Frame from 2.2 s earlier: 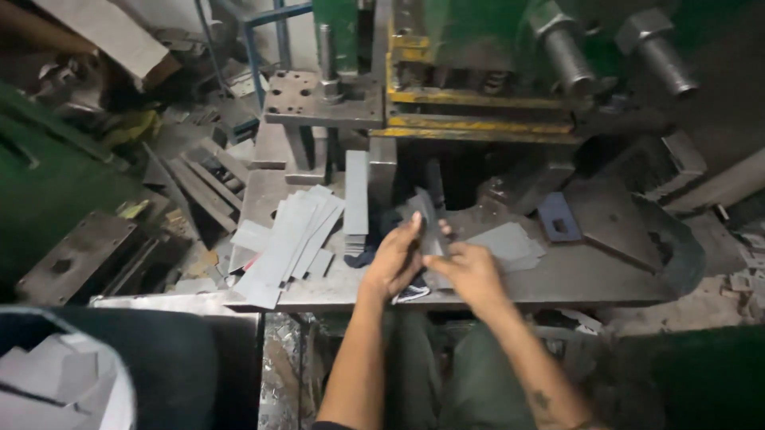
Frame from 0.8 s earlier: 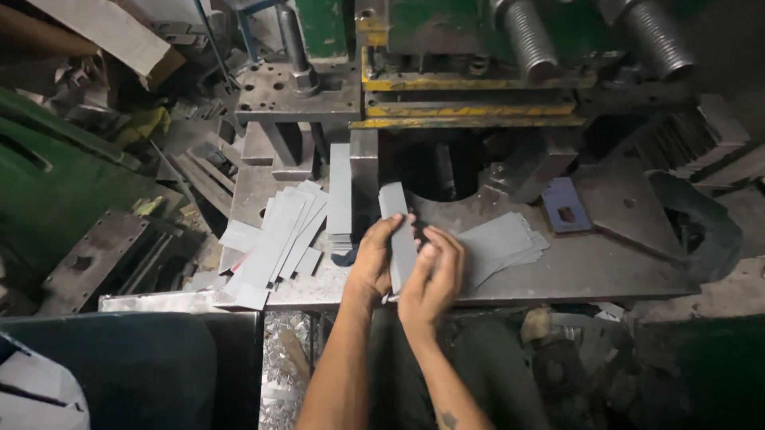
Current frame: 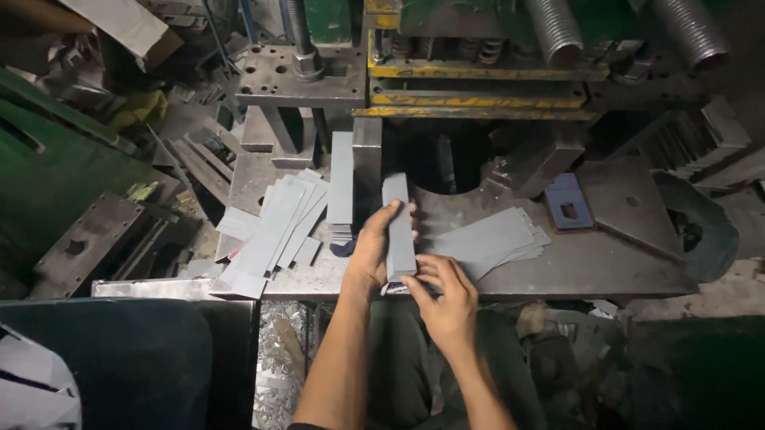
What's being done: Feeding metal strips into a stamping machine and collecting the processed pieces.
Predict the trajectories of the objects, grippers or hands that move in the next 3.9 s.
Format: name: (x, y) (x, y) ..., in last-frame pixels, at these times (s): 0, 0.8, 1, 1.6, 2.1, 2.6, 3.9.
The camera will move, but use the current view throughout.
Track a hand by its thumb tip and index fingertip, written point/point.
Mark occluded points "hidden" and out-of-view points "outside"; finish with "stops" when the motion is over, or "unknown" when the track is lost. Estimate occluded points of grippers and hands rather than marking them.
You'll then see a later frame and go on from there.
bunch of grey metal strips: (399, 229) (408, 228) (405, 226) (402, 223) (405, 217) (402, 217) (412, 219)
left hand: (394, 205)/(409, 206) (420, 217)/(413, 202) (419, 219)/(412, 205) (418, 214)/(413, 208) (379, 193)/(412, 201) (371, 191)/(408, 199) (418, 217)/(425, 206)
right hand: (405, 283)/(417, 259) (387, 186)/(390, 176) (391, 183)/(389, 175) (383, 186)/(403, 159) (394, 261)/(427, 237) (379, 270)/(425, 246) (435, 256)/(446, 248)

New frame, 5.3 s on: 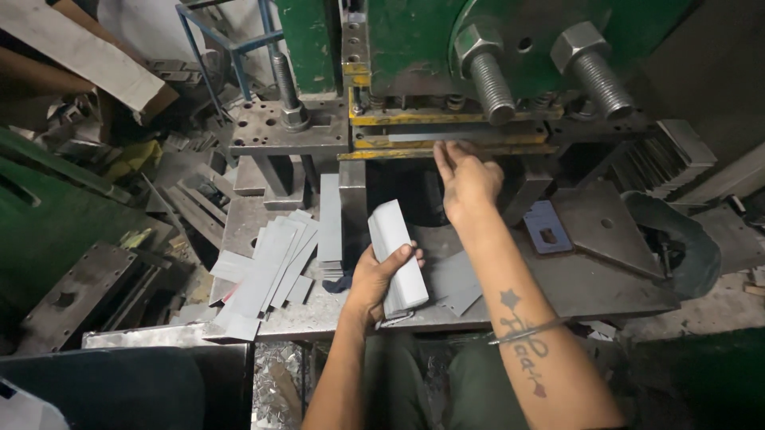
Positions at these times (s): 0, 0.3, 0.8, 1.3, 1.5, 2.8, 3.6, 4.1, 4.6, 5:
grey metal strip: hidden hidden hidden hidden (419, 241) (419, 246) (449, 135) (452, 136) (452, 147) (452, 156)
right hand: (451, 143)/(463, 145) (454, 134)/(463, 142) (467, 135)/(477, 146) (466, 135)/(478, 146) (466, 135)/(480, 146) (427, 245)/(432, 249) (453, 142)/(452, 152) (460, 139)/(460, 152) (462, 142)/(465, 148) (469, 161)/(477, 165)

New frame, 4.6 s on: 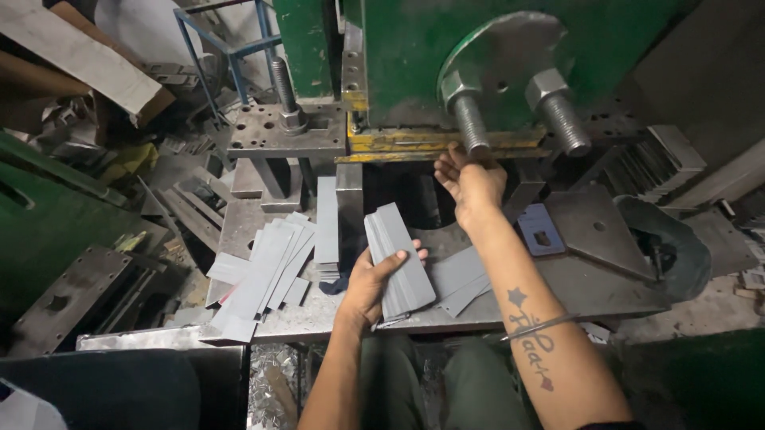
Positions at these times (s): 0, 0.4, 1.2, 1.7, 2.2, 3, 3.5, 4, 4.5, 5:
grey metal strip: hidden hidden (416, 251) (441, 142) (447, 140) (447, 138) stops
right hand: (456, 146)/(459, 151) (463, 164)/(471, 168) (418, 250)/(423, 247) (443, 147)/(448, 150) (455, 139)/(461, 150) (458, 140)/(466, 151) (456, 136)/(459, 147) stops

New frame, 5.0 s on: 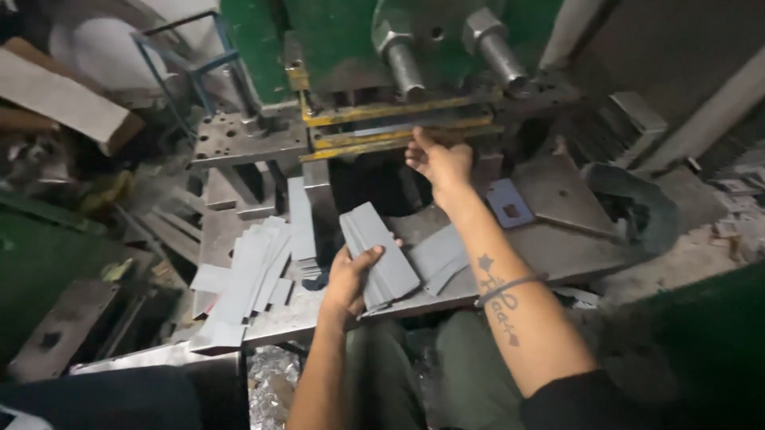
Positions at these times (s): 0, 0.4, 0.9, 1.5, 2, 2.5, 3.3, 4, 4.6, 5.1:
grey metal strip: (406, 127) (402, 128) (406, 127) (405, 133) (448, 253) (448, 253) (448, 253) hidden hidden hidden
grey metal strip: hidden hidden hidden hidden hidden hidden hidden (396, 250) (412, 160) (396, 130)
right hand: (418, 128)/(421, 140) (415, 129)/(421, 141) (418, 130)/(422, 139) (426, 143)/(422, 140) (467, 262)/(468, 264) (474, 263)/(468, 276) (478, 265)/(469, 278) (402, 235)/(401, 232) (429, 160)/(434, 161) (406, 133)/(410, 137)

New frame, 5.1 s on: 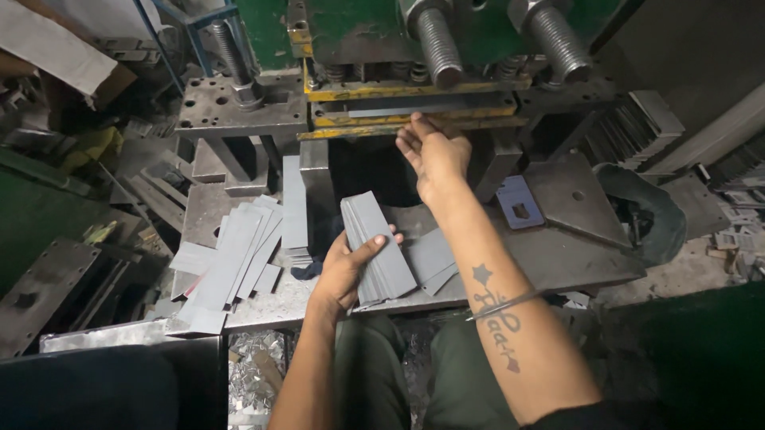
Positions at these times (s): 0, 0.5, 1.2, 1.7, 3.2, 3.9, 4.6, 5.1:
grey metal strip: (406, 111) (417, 112) (419, 124) (457, 248) hidden hidden hidden hidden
grey metal strip: hidden hidden hidden hidden (421, 115) (420, 113) (451, 172) hidden
right hand: (417, 116)/(420, 120) (429, 114)/(436, 123) (438, 130)/(441, 131) (473, 248)/(474, 256) (428, 119)/(429, 129) (428, 118)/(429, 126) (461, 178)/(465, 181) (425, 248)/(430, 253)

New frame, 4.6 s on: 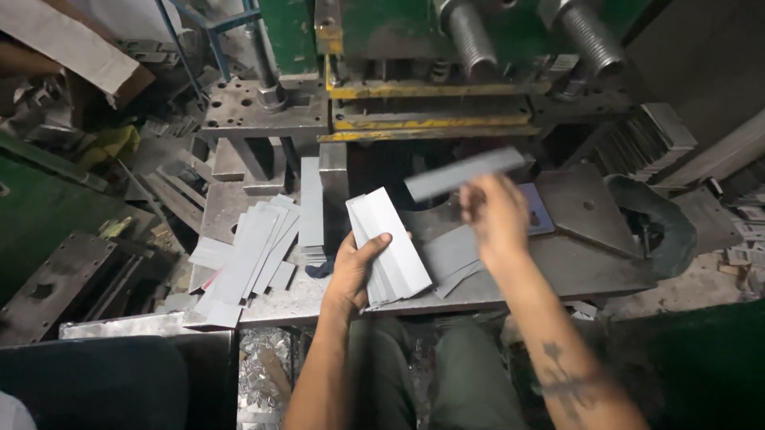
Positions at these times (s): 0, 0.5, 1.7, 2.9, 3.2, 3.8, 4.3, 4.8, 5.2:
grey metal strip: hidden (412, 249) (434, 116) (461, 195) (464, 247) hidden hidden hidden hidden
grey metal strip: hidden hidden hidden hidden hidden (437, 169) (421, 116) (433, 115) (430, 114)
left hand: (395, 240)/(383, 225) (409, 249)/(393, 230) (399, 238)/(389, 227) (393, 238)/(387, 226) (396, 240)/(383, 227) (396, 234)/(387, 225) (397, 235)/(387, 224) (392, 230)/(388, 223) (394, 238)/(389, 221)
right hand: (473, 179)/(477, 182) (435, 247)/(439, 252) (442, 116)/(448, 130) (469, 200)/(474, 201) (466, 253)/(468, 259) (444, 172)/(455, 171) (432, 120)/(432, 129) (439, 117)/(442, 131) (440, 115)/(446, 128)

